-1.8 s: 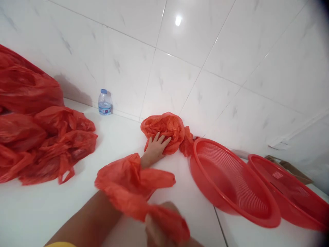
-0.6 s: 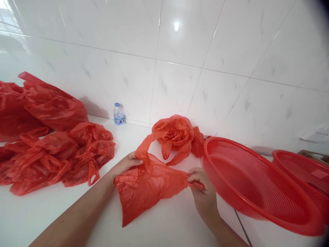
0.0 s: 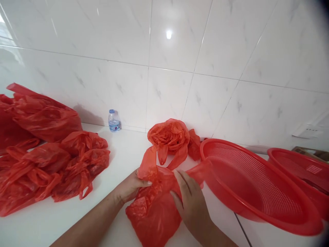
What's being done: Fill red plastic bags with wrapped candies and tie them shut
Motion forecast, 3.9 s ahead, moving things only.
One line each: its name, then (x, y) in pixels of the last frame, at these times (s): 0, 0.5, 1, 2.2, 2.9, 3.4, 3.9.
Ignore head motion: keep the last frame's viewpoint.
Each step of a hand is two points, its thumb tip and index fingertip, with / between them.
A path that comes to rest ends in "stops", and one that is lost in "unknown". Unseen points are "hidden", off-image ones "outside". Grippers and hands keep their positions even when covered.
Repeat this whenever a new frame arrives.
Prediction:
red plastic bag: (155, 202) (156, 196) (152, 184) (171, 207) (150, 215) (162, 196) (158, 200)
left hand: (153, 184)/(158, 172) (148, 176)/(150, 168) (131, 157)/(128, 157) (146, 209)/(154, 186) (145, 194)/(151, 191) (148, 200)/(157, 190) (142, 199)/(152, 187)
right hand: (176, 189)/(175, 175) (193, 195)/(187, 197) (185, 186)/(187, 191) (201, 221)/(209, 234) unknown

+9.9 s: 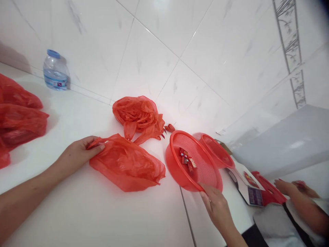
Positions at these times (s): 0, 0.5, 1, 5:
red plastic bag: (129, 163) (128, 164) (123, 169) (141, 170)
red plastic colander: (193, 163) (210, 188) stops
left hand: (107, 145)/(106, 145) (105, 144)/(103, 132) (109, 156)/(109, 141) (112, 150)/(116, 147)
right hand: (202, 193)/(198, 184) (228, 233)/(224, 219) (147, 173)/(143, 162) (193, 155)/(193, 148)

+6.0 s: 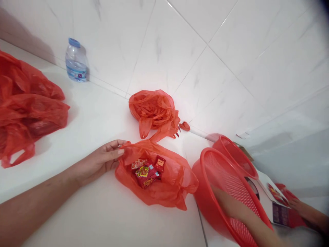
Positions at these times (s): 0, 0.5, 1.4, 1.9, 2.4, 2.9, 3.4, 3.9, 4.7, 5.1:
red plastic bag: (155, 175) (154, 173) (153, 173) (154, 171) (156, 182) (147, 157) (148, 158) (150, 155) (171, 145) (187, 151)
dark red wrapped candies: hidden hidden (194, 190) (161, 166) (154, 148) (154, 148) (154, 148) (154, 148) (171, 148) hidden
left hand: (126, 150)/(130, 146) (126, 150)/(130, 145) (126, 150)/(130, 145) (128, 154)/(132, 148) (138, 171)/(137, 143) (130, 147)/(127, 143) (130, 147)/(125, 141) (131, 147)/(125, 143) (165, 90)/(158, 93) (197, 74)/(191, 68)

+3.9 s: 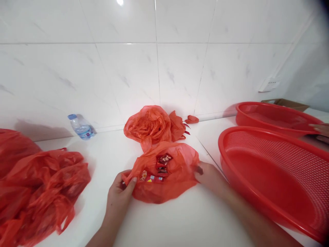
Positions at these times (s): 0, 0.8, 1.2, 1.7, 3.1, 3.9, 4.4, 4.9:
red plastic bag: (162, 173) (164, 160) (167, 166) (158, 167) (167, 179) (171, 193) (173, 191) (171, 189)
left hand: (138, 176)/(135, 173) (122, 121)/(119, 127) (122, 101)/(119, 96) (132, 179)/(120, 162) (147, 159)/(154, 158) (167, 168)/(165, 161) (162, 169)/(164, 165) (161, 168)/(159, 158)
right hand: (197, 174)/(196, 174) (205, 154)/(202, 158) (242, 137)/(229, 135) (184, 170)/(192, 144) (183, 151)/(187, 159) (166, 164)/(165, 165) (171, 158)/(169, 162) (175, 167)/(170, 157)

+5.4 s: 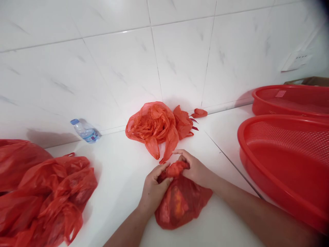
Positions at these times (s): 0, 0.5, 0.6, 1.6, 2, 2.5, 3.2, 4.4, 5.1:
red plastic bag: (181, 198) (183, 198) (184, 197) (188, 194) (191, 186) (139, 198) (55, 193) (60, 186) (51, 194)
crumpled red plastic bag: (183, 122) (183, 122) (183, 122) (183, 122) (183, 122) (183, 122) (183, 122) (187, 120) (147, 161)
left hand: (173, 177)/(172, 163) (171, 180)/(177, 171) (170, 179)/(176, 171) (209, 244)/(211, 246) (196, 208)/(187, 175) (131, 190)/(135, 183) (65, 204)/(62, 193) (69, 200)/(65, 192) (148, 174)/(137, 158)
right hand: (181, 172)/(173, 156) (183, 165)/(176, 162) (183, 166)/(176, 163) (193, 153)/(187, 150) (185, 161)/(182, 160) unknown

